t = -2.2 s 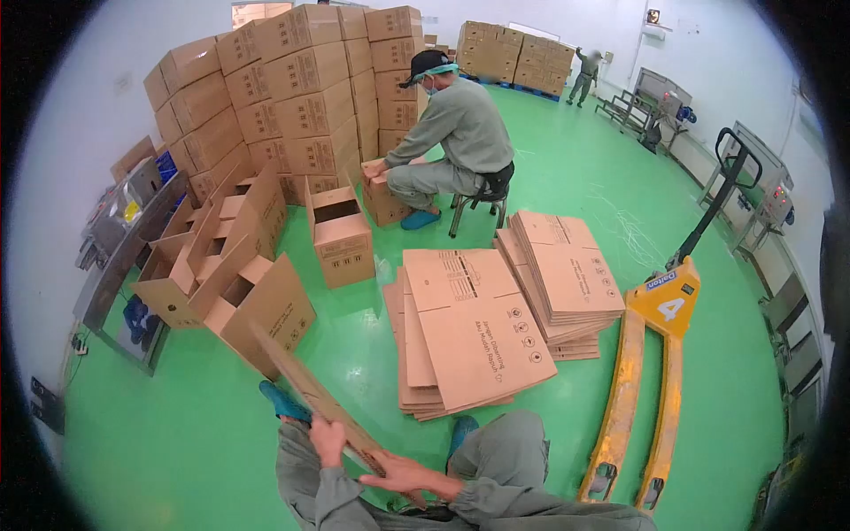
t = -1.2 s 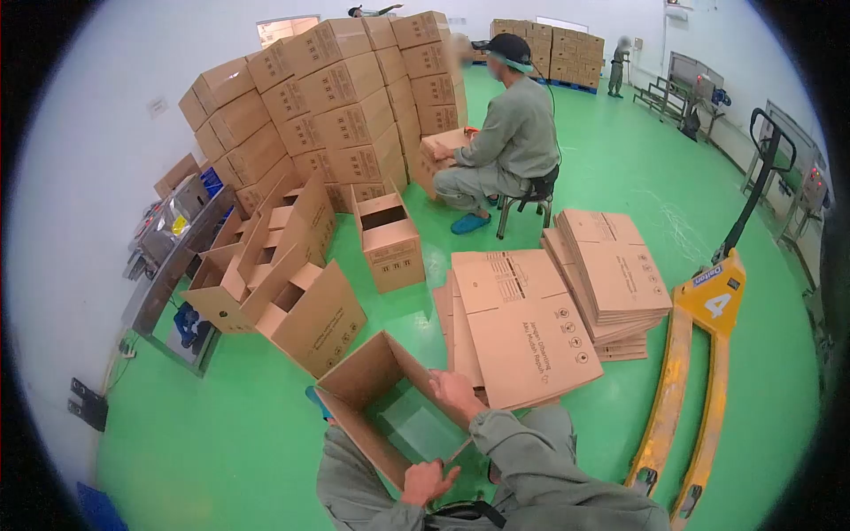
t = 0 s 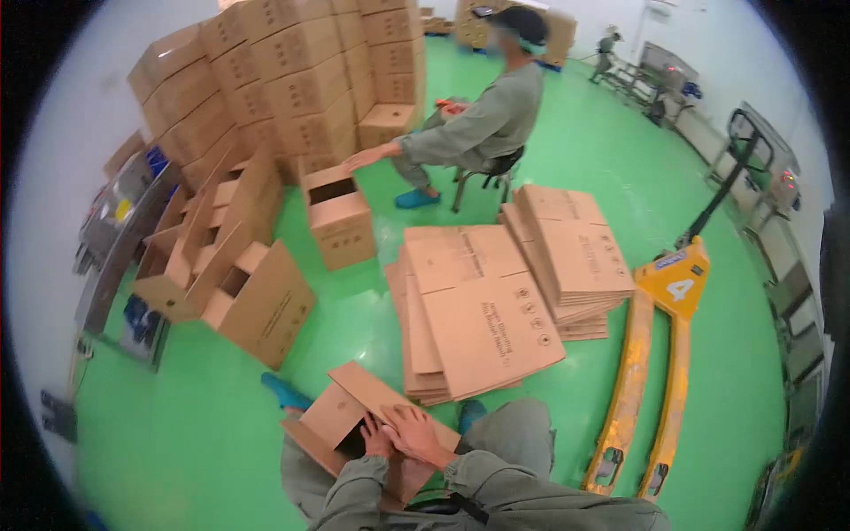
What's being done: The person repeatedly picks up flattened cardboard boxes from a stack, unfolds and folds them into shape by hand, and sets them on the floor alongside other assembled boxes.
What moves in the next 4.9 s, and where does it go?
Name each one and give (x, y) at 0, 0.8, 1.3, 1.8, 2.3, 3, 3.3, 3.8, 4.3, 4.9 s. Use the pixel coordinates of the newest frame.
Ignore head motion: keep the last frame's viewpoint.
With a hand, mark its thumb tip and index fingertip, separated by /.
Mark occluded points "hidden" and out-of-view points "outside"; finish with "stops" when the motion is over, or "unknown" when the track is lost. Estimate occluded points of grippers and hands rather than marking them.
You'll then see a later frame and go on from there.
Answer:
brown cardboard box: (369, 435) (367, 411) (350, 326) (328, 268) stops
brown cardboard box: (478, 305) (478, 305) (477, 306) (481, 306) (482, 306) (460, 362) (394, 428) (287, 449) (350, 428) (354, 424)
left hand: (397, 441)/(384, 415) (370, 403)/(347, 383) (356, 369)/(358, 345) (391, 427)/(376, 410) (384, 447)/(376, 437) (342, 391)/(338, 381) (318, 410)/(312, 392) (272, 434)/(258, 421) (346, 400)/(326, 393) (422, 479)/(408, 469)
right hand: (390, 428)/(389, 409) (411, 437)/(429, 422) (457, 397)/(460, 401) (468, 388)/(485, 399) (471, 389)/(473, 391) (466, 433)/(459, 431) (466, 509)/(455, 512) (429, 503)/(426, 489) (382, 445)/(392, 427) (398, 372)/(406, 360)

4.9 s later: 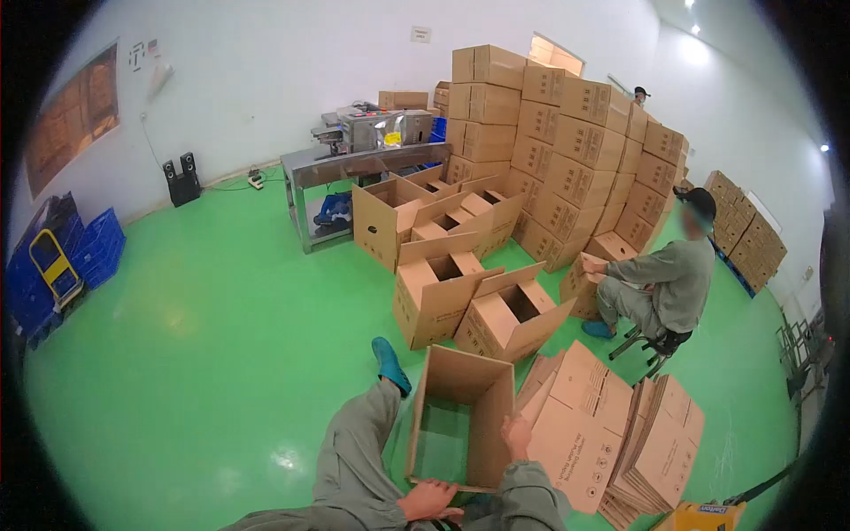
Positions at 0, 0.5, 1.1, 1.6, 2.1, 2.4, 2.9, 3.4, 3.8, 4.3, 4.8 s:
brown cardboard box: (462, 418) (444, 432) (447, 438) (446, 434) (455, 420) (450, 397) (504, 342) (519, 321) stops
brown cardboard box: (579, 422) (579, 422) (579, 422) (579, 422) (579, 422) (579, 422) (581, 426) (578, 405) (477, 402) (438, 401) (464, 418)
left hand: (454, 492)/(455, 478) (446, 469)/(432, 466) (451, 475)/(462, 430) (429, 416)/(419, 397) (470, 415)/(460, 387) (447, 452)/(420, 418) (482, 363)/(462, 335) (518, 372)/(509, 368) (452, 416)/(455, 397) (439, 414)/(432, 394) (462, 398)/(459, 386)
right hand: (506, 419)/(515, 418) (498, 429)/(504, 429) (496, 432)/(501, 431) (460, 440)/(472, 431) (455, 469)/(474, 473) (459, 445)/(463, 453) (525, 481)/(517, 484) (541, 450)/(536, 445) (443, 514)/(422, 512) (429, 468)/(439, 457) (469, 453)/(479, 447)

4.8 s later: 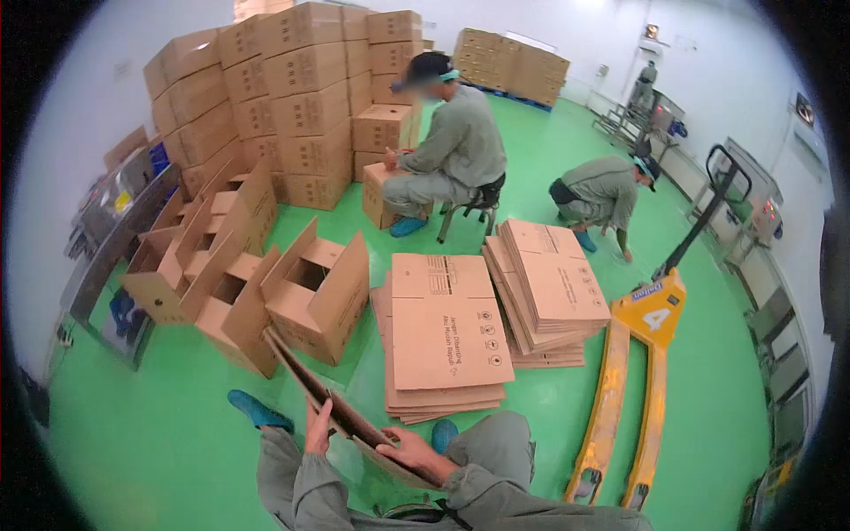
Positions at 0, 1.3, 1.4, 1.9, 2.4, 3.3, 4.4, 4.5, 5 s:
brown cardboard box: (348, 414) (352, 444) (354, 445) (351, 446) (348, 415) (319, 287) (326, 263) stops
brown cardboard box: (448, 320) (448, 320) (448, 320) (448, 320) (448, 320) (445, 320) (380, 378) (356, 398) (310, 414)
left hand: (328, 403)/(318, 392) (364, 413)/(323, 370) (385, 446)/(348, 400) (348, 469)/(326, 439) (357, 398)/(325, 383) (332, 327)/(302, 311) (327, 394)/(322, 393) (303, 395)/(312, 388) (322, 426)/(308, 414)
right hand: (380, 444)/(385, 428) (390, 413)/(390, 405) (390, 414)/(390, 405) (370, 440)/(372, 424) (381, 445)/(385, 419) (440, 388)/(447, 396) (419, 456)/(412, 457) (419, 472)/(411, 477) (364, 477)/(371, 468)

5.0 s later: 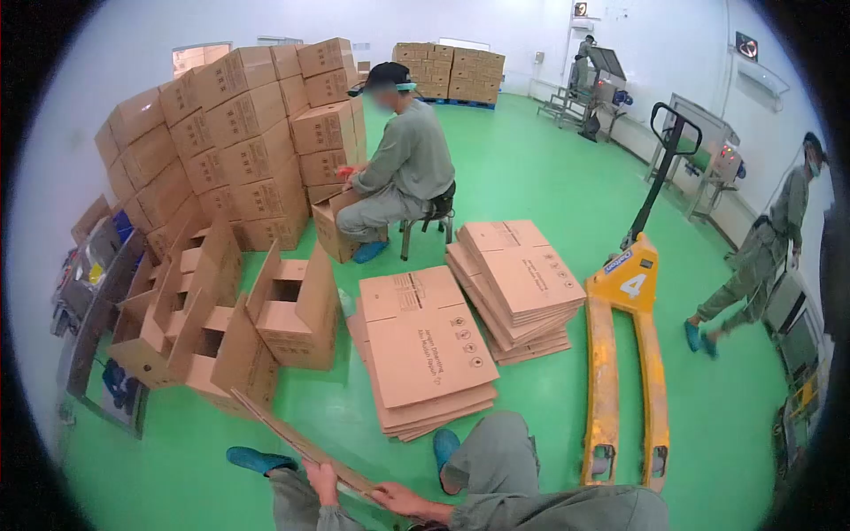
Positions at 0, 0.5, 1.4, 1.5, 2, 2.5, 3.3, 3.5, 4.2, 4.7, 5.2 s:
brown cardboard box: (308, 449) (334, 447) (360, 463) (359, 463) (364, 462) (357, 467) (335, 444) (322, 431) (286, 315) stops
left hand: (322, 458)/(306, 449) (312, 469)/(310, 460) (403, 480)/(401, 490) (400, 480)/(382, 484) (356, 445)/(304, 417) (373, 490)/(353, 465) (367, 453)/(336, 439) (382, 477)/(349, 468) (310, 360)/(285, 343) (364, 436)/(336, 427) (349, 478)/(329, 476)
right hand: (371, 499)/(377, 489) (377, 454)/(375, 441) (379, 424)/(371, 416) (381, 428)/(375, 419) (386, 430)/(382, 424) (372, 466)/(368, 447) (389, 474)/(409, 442) (371, 468)/(394, 445) (427, 381)/(426, 393) (434, 394)/(436, 392) (433, 365)/(428, 369)

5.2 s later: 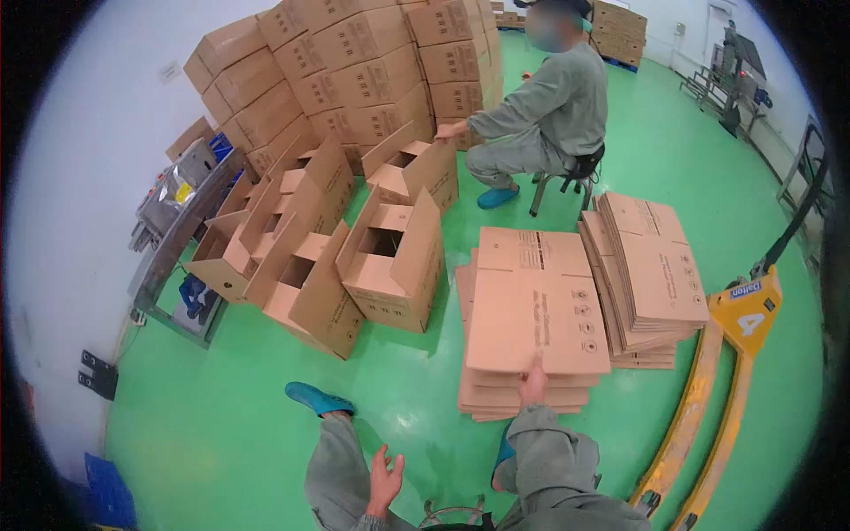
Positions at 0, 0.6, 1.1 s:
brown cardboard box: (535, 301) (462, 376) (362, 407)
left hand: (401, 458)/(382, 446) (370, 390)/(387, 384) (335, 457)/(322, 436)
right hand: (537, 353)/(530, 355) (505, 467)/(492, 458) (456, 488)/(470, 471)

